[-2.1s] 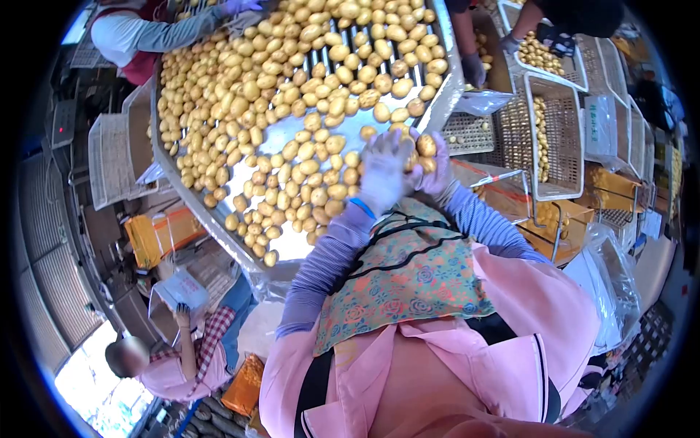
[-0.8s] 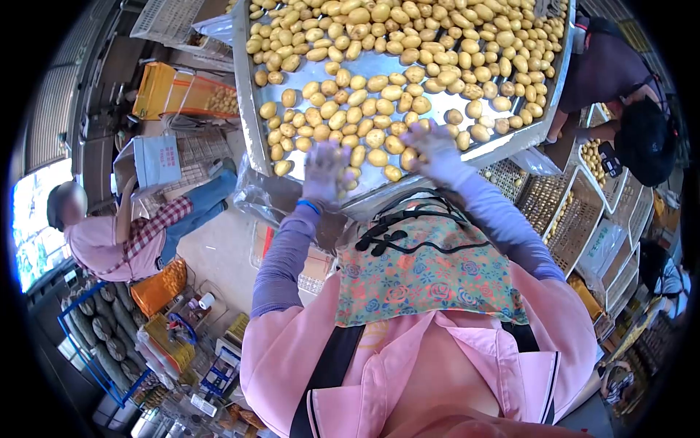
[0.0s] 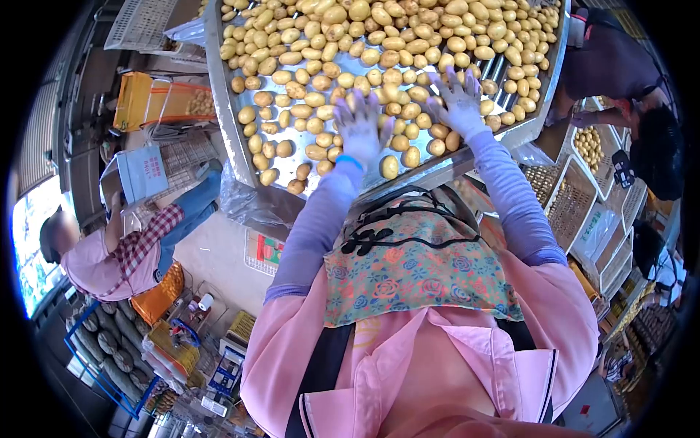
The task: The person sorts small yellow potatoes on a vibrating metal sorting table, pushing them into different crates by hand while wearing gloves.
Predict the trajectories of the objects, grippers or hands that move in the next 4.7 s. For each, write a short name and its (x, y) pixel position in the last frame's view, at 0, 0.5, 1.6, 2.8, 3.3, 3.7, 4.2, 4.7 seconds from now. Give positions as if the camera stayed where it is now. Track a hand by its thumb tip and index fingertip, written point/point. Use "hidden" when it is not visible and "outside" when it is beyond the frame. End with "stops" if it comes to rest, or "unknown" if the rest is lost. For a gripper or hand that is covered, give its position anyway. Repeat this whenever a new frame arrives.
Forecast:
handful of yellow potatoes: hidden hidden (466, 124) (468, 179) hidden hidden hidden hidden
left hand: (380, 112)/(356, 86) (329, 145)/(307, 126) (352, 111)/(328, 92) (464, 165)/(462, 139) (386, 164)/(386, 136) (395, 161)/(392, 137) (387, 156)/(382, 133) (385, 154)/(379, 132)
right hand: (430, 94)/(432, 68) (382, 175)/(371, 154) (472, 127)/(471, 107) (479, 168)/(461, 162) (609, 190)/(604, 179) (421, 138)/(419, 120) (416, 132)/(413, 122) (476, 87)/(477, 68)

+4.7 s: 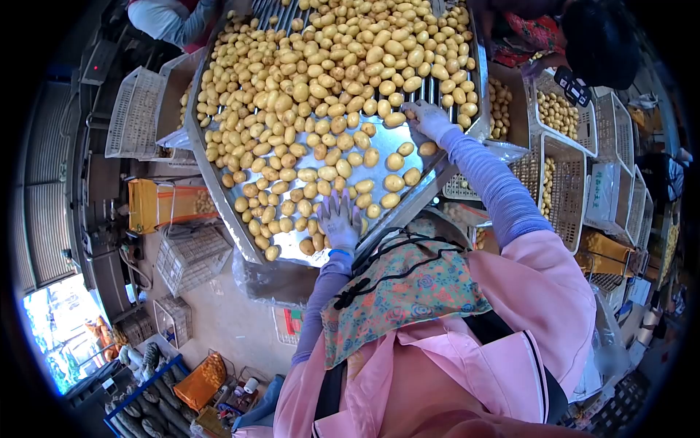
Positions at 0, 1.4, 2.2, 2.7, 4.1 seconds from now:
left hand: (356, 204)/(344, 187) (361, 203)/(345, 186) (299, 208)/(273, 201) (376, 179)/(370, 157) (293, 196)/(269, 190)
right hand: (413, 115)/(408, 98) (531, 144)/(530, 137) (396, 144)/(389, 122) (330, 86)/(334, 63) (378, 122)/(372, 115)

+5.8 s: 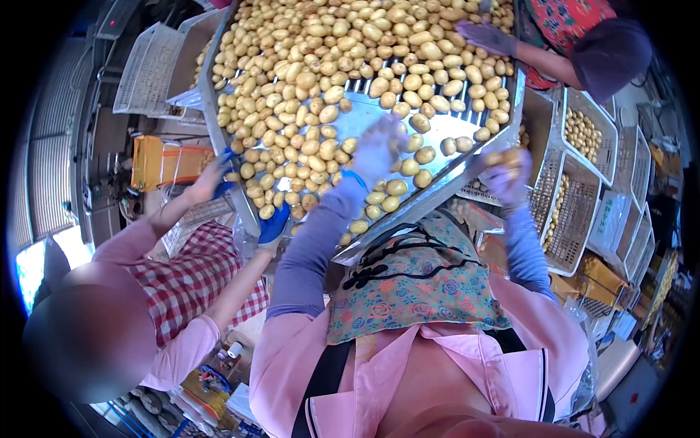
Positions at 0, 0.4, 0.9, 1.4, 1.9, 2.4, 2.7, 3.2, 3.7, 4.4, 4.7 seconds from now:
handful of yellow potatoes: hidden hidden (431, 141) (471, 175) hidden hidden hidden hidden hidden hidden hidden
small yellow potato: hidden hidden hidden hidden hidden (398, 191) (406, 199) (467, 208) hidden hidden hidden
left hand: (399, 134)/(391, 115) (356, 112)/(352, 102) (397, 97)/(395, 82) (465, 187)/(465, 153) (365, 206)/(356, 184) (384, 186)/(378, 178) (394, 192)/(388, 183) (444, 219)/(445, 189) (364, 174)/(334, 158) (343, 189)/(326, 168) (380, 151)/(363, 130)
right hand: (527, 151)/(512, 146) (486, 142)/(481, 124) (429, 145)/(422, 129) (479, 154)/(456, 148) (483, 177)/(479, 163) (396, 179)/(394, 173) (409, 188)/(404, 182) (474, 190)/(460, 188) (484, 152)/(488, 128) (442, 136)/(441, 122) (421, 110)/(428, 86)

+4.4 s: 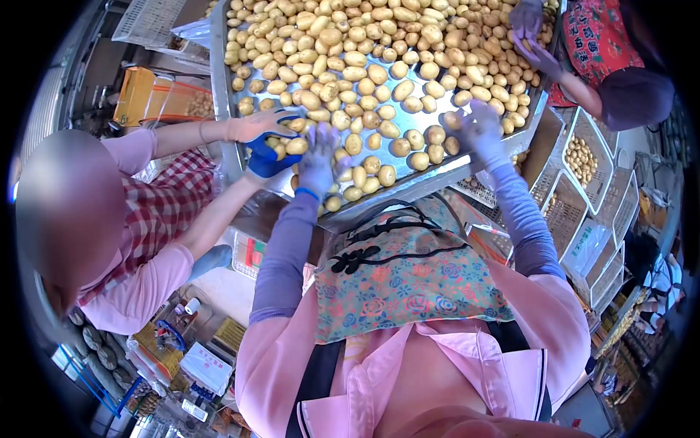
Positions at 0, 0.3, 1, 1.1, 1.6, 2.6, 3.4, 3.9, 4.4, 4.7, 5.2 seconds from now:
handful of yellow potatoes: hidden hidden hidden hidden (422, 121) (544, 170) (565, 208) hidden hidden hidden hidden
left hand: (347, 149)/(334, 123) (396, 120)/(383, 94) (356, 165)/(349, 142) (341, 161)/(332, 137) (408, 152)/(404, 125) (412, 149)/(414, 128) (364, 170)/(364, 145) (355, 164)/(351, 138) (396, 142)/(392, 118) (332, 169)/(321, 145) (324, 101)/(307, 83)
right hand: (463, 120)/(465, 107) (445, 91)/(458, 70) (369, 180)/(366, 172) (399, 130)/(394, 121) (416, 117)/(419, 107) (541, 169)/(542, 155) (568, 221)/(567, 208) (453, 135)/(453, 116) (477, 151)/(484, 126) (389, 172)/(380, 148) (447, 54)/(461, 36)

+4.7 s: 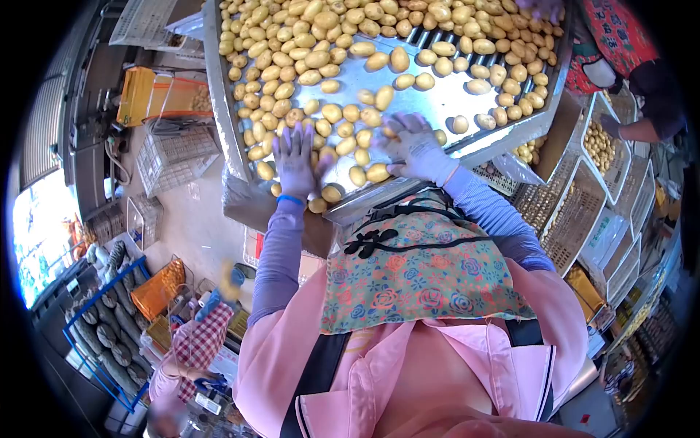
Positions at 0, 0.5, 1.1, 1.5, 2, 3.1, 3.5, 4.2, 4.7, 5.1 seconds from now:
small yellow potato: hidden hidden hidden hidden (415, 112) (566, 133) hidden hidden hidden hidden
small yellow potato: hidden hidden hidden hidden hidden hidden hidden hidden (413, 77) (558, 137)
left hand: (335, 159)/(322, 133) (323, 86)/(303, 69) (319, 166)/(309, 144) (340, 146)/(331, 117) (387, 129)/(379, 99) (323, 106)/(295, 90) (403, 154)/(401, 124) (389, 158)/(384, 123) (382, 106)/(362, 79) (336, 139)/(317, 112)
right hand: (397, 159)/(386, 133) (453, 28)/(467, 9) (386, 156)/(373, 128) (387, 152)/(376, 142) (403, 109)/(398, 92) (559, 124)/(573, 117) (464, 114)/(459, 90) (420, 138)/(417, 109) (410, 81)/(406, 61) (539, 128)/(543, 114)

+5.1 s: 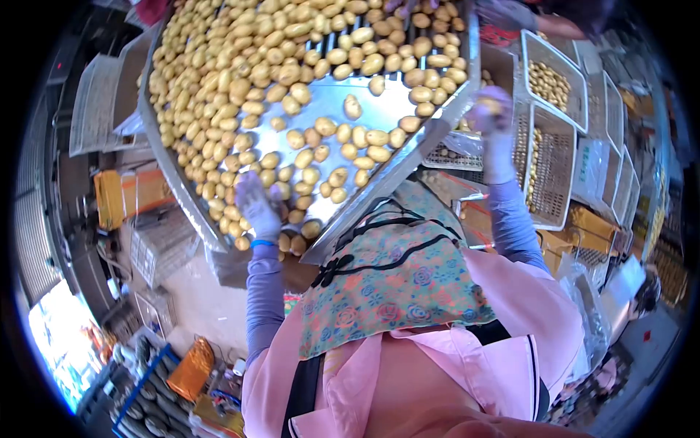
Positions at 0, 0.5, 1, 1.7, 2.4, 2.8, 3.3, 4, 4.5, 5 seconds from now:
handful of yellow potatoes: hidden hidden hidden hidden (304, 92) (311, 94) (562, 115) hidden hidden hidden
left hand: (289, 184)/(265, 166) (355, 184)/(346, 155) (257, 133)/(229, 132) (289, 208)/(269, 191) (307, 132)/(295, 118) (266, 149)/(252, 143) (332, 108)/(326, 95) (295, 211)/(283, 183) (330, 203)/(311, 174) (276, 186)/(253, 168)
right hand: (466, 106)/(467, 89) (391, 152)/(381, 119) (317, 51)/(318, 32) (346, 138)/(327, 109) (302, 93)/(298, 82) (310, 93)/(305, 85) (580, 117)/(550, 95) (575, 108)/(565, 100) (352, 124)/(338, 112) (354, 167)/(344, 155)

